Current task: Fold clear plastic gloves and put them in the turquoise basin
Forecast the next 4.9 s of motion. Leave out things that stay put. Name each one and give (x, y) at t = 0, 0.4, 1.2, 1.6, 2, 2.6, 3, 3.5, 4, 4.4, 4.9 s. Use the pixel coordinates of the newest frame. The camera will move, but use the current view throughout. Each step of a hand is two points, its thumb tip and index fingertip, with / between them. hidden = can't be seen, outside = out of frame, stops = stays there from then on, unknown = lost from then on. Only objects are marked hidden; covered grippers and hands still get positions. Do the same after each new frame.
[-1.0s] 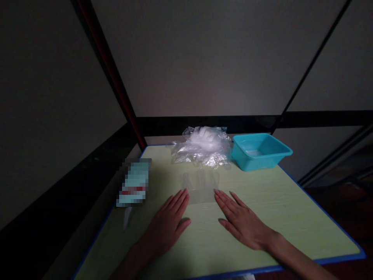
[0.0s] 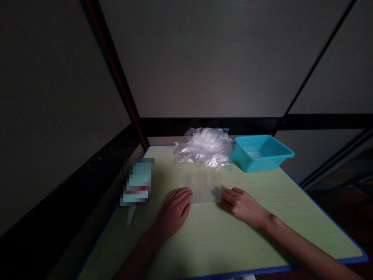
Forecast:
clear plastic glove: (205, 189) (203, 189) (203, 184) (201, 182) (201, 182) (201, 184) (202, 187) (208, 203) (215, 229) (209, 218) (207, 208)
left hand: (188, 205)/(196, 196) (188, 205)/(195, 196) (184, 197)/(189, 196) (180, 190)/(182, 191) (180, 185)/(180, 188) (181, 183)/(180, 185) (183, 182)/(180, 184) (185, 191)/(182, 194) (189, 203)/(184, 206) (188, 197)/(185, 200) (188, 188)/(187, 190)
right hand: (223, 201)/(227, 207) (223, 200)/(221, 203) (222, 190)/(219, 194) (221, 183)/(218, 186) (221, 176)/(220, 179) (222, 174)/(222, 177) (224, 173)/(224, 176) (229, 181)/(230, 183) (235, 194)/(237, 198) (223, 191)/(227, 194) (219, 183)/(221, 186)

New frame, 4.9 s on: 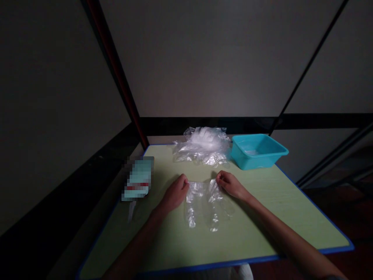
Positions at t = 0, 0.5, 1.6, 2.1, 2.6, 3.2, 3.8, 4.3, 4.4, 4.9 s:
clear plastic glove: (205, 203) (206, 197) stops
left hand: (186, 184)/(186, 187) (183, 182)/(187, 180) (201, 197)/(204, 181) stops
right hand: (217, 179)/(219, 182) (221, 176)/(216, 174) (208, 195)/(203, 177) (211, 191)/(204, 175) (211, 190)/(205, 175) (210, 189)/(205, 175) (216, 183)/(209, 171) (224, 178)/(215, 173) stops

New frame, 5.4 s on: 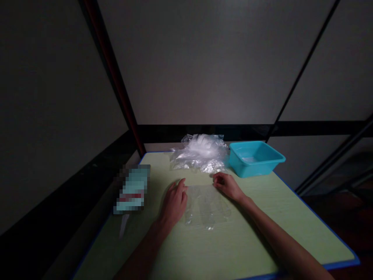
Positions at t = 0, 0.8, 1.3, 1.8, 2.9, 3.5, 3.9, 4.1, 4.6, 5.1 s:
clear plastic glove: (205, 205) (204, 205) (202, 211) (201, 209) (197, 207) stops
left hand: (182, 192)/(187, 180) (184, 191)/(189, 181) (191, 194)/(198, 183) (204, 192)/(214, 183) (189, 205)/(191, 188) (215, 212)/(206, 189) unknown
right hand: (215, 184)/(213, 180) (218, 188)/(216, 183) (223, 205)/(222, 197) (224, 218)/(225, 213) (204, 204)/(204, 186) stops

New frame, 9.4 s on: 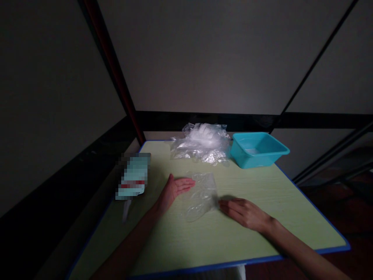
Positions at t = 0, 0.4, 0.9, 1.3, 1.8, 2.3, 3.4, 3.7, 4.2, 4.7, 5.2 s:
clear plastic glove: (199, 196) (199, 195) (199, 195) (198, 195) (199, 193) (199, 192) (201, 184) (200, 182) stops
left hand: (174, 170)/(193, 181) (176, 176)/(184, 183) (180, 178)/(184, 183) (181, 179)/(185, 185) (194, 212)/(204, 195) (196, 227)/(204, 196) (196, 194)/(204, 190) (195, 179)/(198, 185) (193, 169)/(196, 177) stops
right hand: (229, 212)/(220, 210) (226, 214)/(219, 211) (224, 207)/(215, 202) (222, 202)/(214, 199) (221, 200)/(214, 197) (220, 196)/(214, 194) (218, 186)/(216, 190) (216, 180)/(220, 187) (212, 177)/(216, 181) (216, 176)/(219, 172) (216, 175)/(218, 170)

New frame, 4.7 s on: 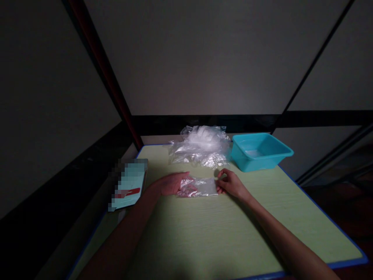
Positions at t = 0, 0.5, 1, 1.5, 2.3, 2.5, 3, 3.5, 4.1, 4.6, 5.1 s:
left hand: (192, 173)/(194, 181) (191, 173)/(195, 181) (192, 173)/(196, 181) (192, 173)/(195, 181) (192, 173)/(195, 180) (192, 173)/(195, 180) (191, 172)/(195, 179) (192, 172)/(196, 179) (190, 171)/(194, 178) (183, 174)/(185, 178) (180, 180)/(177, 174)
right hand: (216, 181)/(219, 177) (216, 180)/(218, 175) (215, 177)/(215, 173) (215, 178)/(214, 172) (214, 177)/(215, 170) (214, 177)/(215, 169) (215, 176)/(215, 169) (217, 177)/(216, 168) (202, 198)/(203, 178) (202, 199)/(204, 178) unknown

